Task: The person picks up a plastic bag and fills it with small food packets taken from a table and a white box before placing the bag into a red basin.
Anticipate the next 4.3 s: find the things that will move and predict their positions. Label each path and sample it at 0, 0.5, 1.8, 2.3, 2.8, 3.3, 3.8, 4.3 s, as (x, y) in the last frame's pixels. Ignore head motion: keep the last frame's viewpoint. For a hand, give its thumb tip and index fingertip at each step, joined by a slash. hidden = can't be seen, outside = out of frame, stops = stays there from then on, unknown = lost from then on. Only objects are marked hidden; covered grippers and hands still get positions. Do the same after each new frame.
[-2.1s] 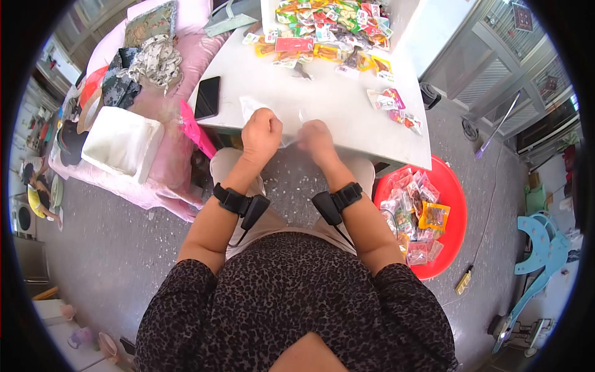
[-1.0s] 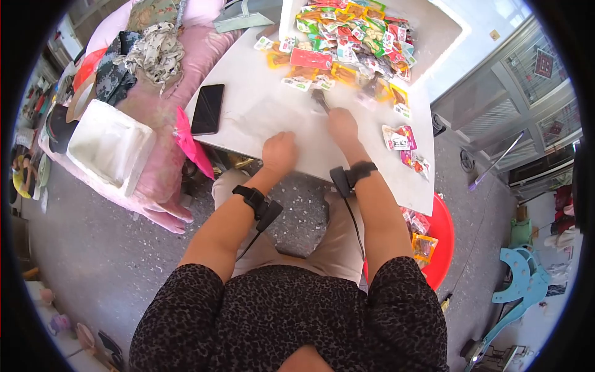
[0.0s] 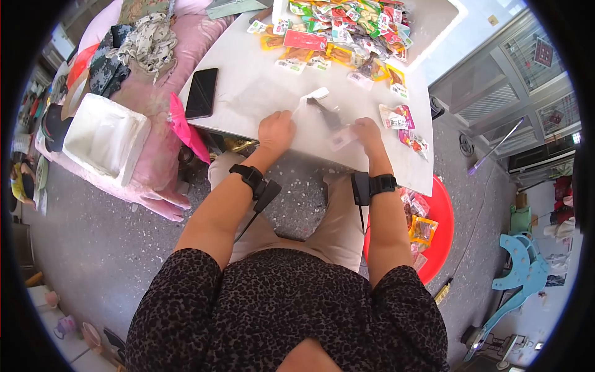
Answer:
clear plastic zip bag: (265, 100) (285, 105) (292, 112) (291, 109) (297, 113) (293, 113) (290, 101) (290, 98)
clear packet of dark meat: (328, 117) (325, 121) (356, 154) (349, 152) (339, 143) (304, 120) (298, 100) (297, 94)
left hand: (289, 122)/(288, 119) (305, 126)/(301, 126) (310, 138)/(309, 137) (311, 130)/(306, 131) (322, 138)/(316, 138) (323, 137)/(320, 137) (315, 132)/(312, 132) (315, 132)/(313, 133)
right hand: (351, 126)/(358, 121) (336, 137)/(338, 135) (379, 154)/(376, 148) (372, 156)/(367, 148) (355, 148)/(353, 141) (329, 148)/(329, 153) (338, 120)/(338, 116) (367, 82)/(378, 81)

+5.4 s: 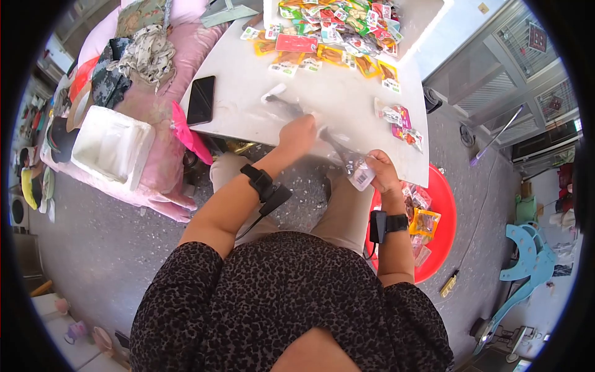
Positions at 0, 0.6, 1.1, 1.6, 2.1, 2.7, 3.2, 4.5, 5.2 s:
clear plastic zip bag: (286, 109) (288, 120) (284, 118) (278, 110) (283, 104) (283, 103) (274, 106) (282, 116) (286, 122)
clear packet of dark meat: (348, 158) (299, 127) (285, 123) (276, 111) hidden hidden hidden hidden hidden
clear packet of dark meat: hidden hidden hidden (360, 46) (360, 46) (367, 48) (353, 110) (356, 144) (340, 161)
left hand: (312, 125)/(310, 127) (320, 142)/(317, 139) (315, 141)/(312, 141) (306, 132)/(302, 133) (305, 135)/(304, 134) (305, 134)/(303, 135) (305, 134)/(303, 134) (306, 141)/(302, 142) (315, 144)/(309, 140)
right hand: (368, 159)/(368, 155) (325, 139)/(323, 139) (319, 137)/(316, 137) (331, 120)/(328, 120) (383, 63)/(387, 66) (383, 61)/(384, 60) (376, 89)/(375, 85) (372, 153)/(374, 147) (358, 166)/(359, 160)

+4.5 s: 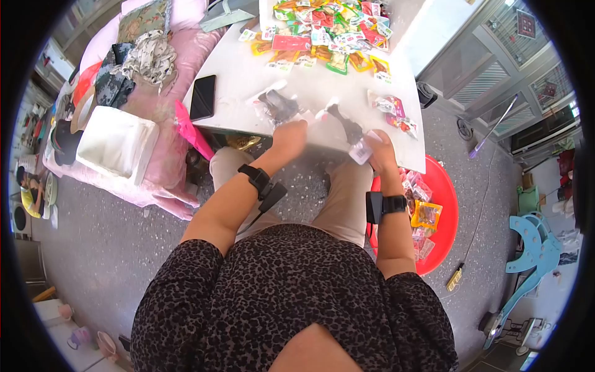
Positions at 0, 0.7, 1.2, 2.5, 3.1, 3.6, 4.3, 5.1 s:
clear plastic zip bag: (280, 107) (284, 111) (286, 111) (285, 107) (287, 107) (297, 118) (316, 150) (359, 191)
clear packet of dark meat: (351, 129) (337, 148) (330, 148) (290, 108) hidden hidden hidden hidden
left hand: (303, 130)/(299, 131) (311, 131)/(306, 127) (311, 131)/(308, 129) (316, 130)/(316, 125) (294, 141)/(297, 134) (284, 97)/(287, 96) (295, 130)/(295, 129) (339, 160)/(336, 161)
right hand: (367, 137)/(368, 132) (355, 153)/(355, 147) (355, 151)/(354, 146) (316, 122)/(311, 119) (340, 136)/(342, 132) (327, 117)/(331, 102) (347, 132)/(345, 134) (375, 199)/(377, 196)

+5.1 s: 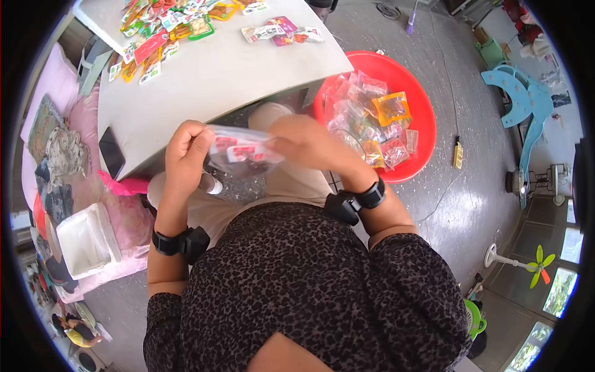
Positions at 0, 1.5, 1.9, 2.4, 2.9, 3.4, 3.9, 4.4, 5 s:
clear plastic zip bag: (242, 152) (338, 108) (337, 108) (337, 108) (337, 108) (337, 108) (337, 108) (337, 108) hidden
clear plastic zip bag: hidden hidden hidden hidden (92, 242) (68, 231) (125, 128) (136, 110) (134, 110)
left hand: (207, 132)/(208, 135) (171, 186)/(169, 184) (170, 187)/(166, 183) (108, 217)/(99, 214) (98, 243)/(101, 244) (72, 241)/(75, 239) (154, 130)/(154, 129) (156, 112)/(156, 111) (160, 102)/(159, 103)
right hand: (275, 143)/(278, 138) (324, 134)/(329, 133) (310, 114)/(309, 113) (249, 131)/(247, 123) (246, 131)/(245, 127) (247, 130)/(244, 125) (175, 114)/(180, 108) (160, 104)/(162, 93) (162, 67)/(172, 58)

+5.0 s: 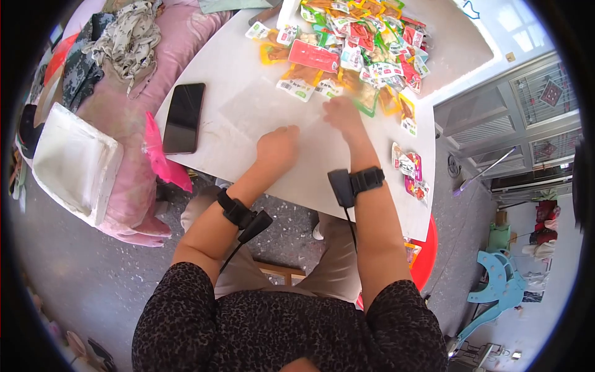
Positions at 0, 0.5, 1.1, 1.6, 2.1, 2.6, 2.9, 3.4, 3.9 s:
clear plastic zip bag: (258, 112) (258, 109) (264, 109) (264, 109) (268, 111) (272, 112) (272, 122) (273, 120) (268, 113)
yellow snack packet: (301, 79) (301, 79) (347, 116) (355, 123) (340, 161) (341, 170) (329, 151) (303, 133) (276, 114)
left hand: (292, 141)/(290, 138) (298, 139)/(296, 136) (298, 141)/(295, 139) (300, 142)/(297, 139) (304, 145)/(300, 144) (310, 143)/(306, 143) (318, 153)/(320, 146) (314, 153)/(315, 145) (309, 151)/(306, 150)
right hand: (322, 106)/(330, 103) (308, 93)/(319, 79) (369, 128)/(361, 124) (368, 131)/(370, 125) (367, 162)/(366, 157) (365, 162)/(362, 157) (351, 154)/(350, 148) (335, 150)/(333, 145) (341, 96)/(345, 96)

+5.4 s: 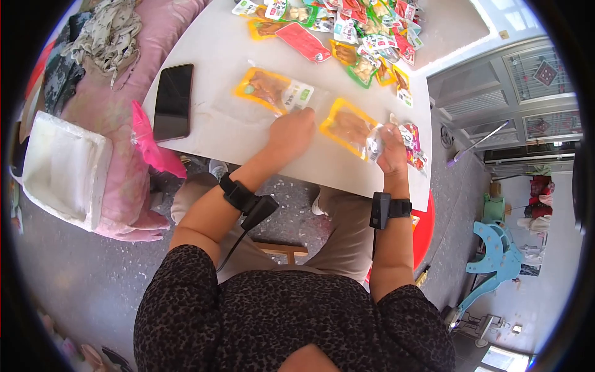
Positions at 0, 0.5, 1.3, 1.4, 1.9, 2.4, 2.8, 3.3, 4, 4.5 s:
yellow snack packet: (353, 129) (341, 131) (288, 113) (286, 113) (257, 105) (258, 101) (256, 102) stops
yellow snack packet: (345, 53) (345, 53) (345, 53) (345, 53) (345, 53) (344, 49) (346, 48) (356, 124) (357, 129) (344, 141)
right hand: (382, 128)/(382, 126) (370, 125)/(370, 123) (328, 122)/(326, 119) (330, 132)/(330, 127) (317, 125)/(312, 121) (343, 58)/(344, 50) (361, 56)/(361, 56) (365, 123)/(366, 118) (373, 138)/(376, 135) (365, 140)/(364, 134)

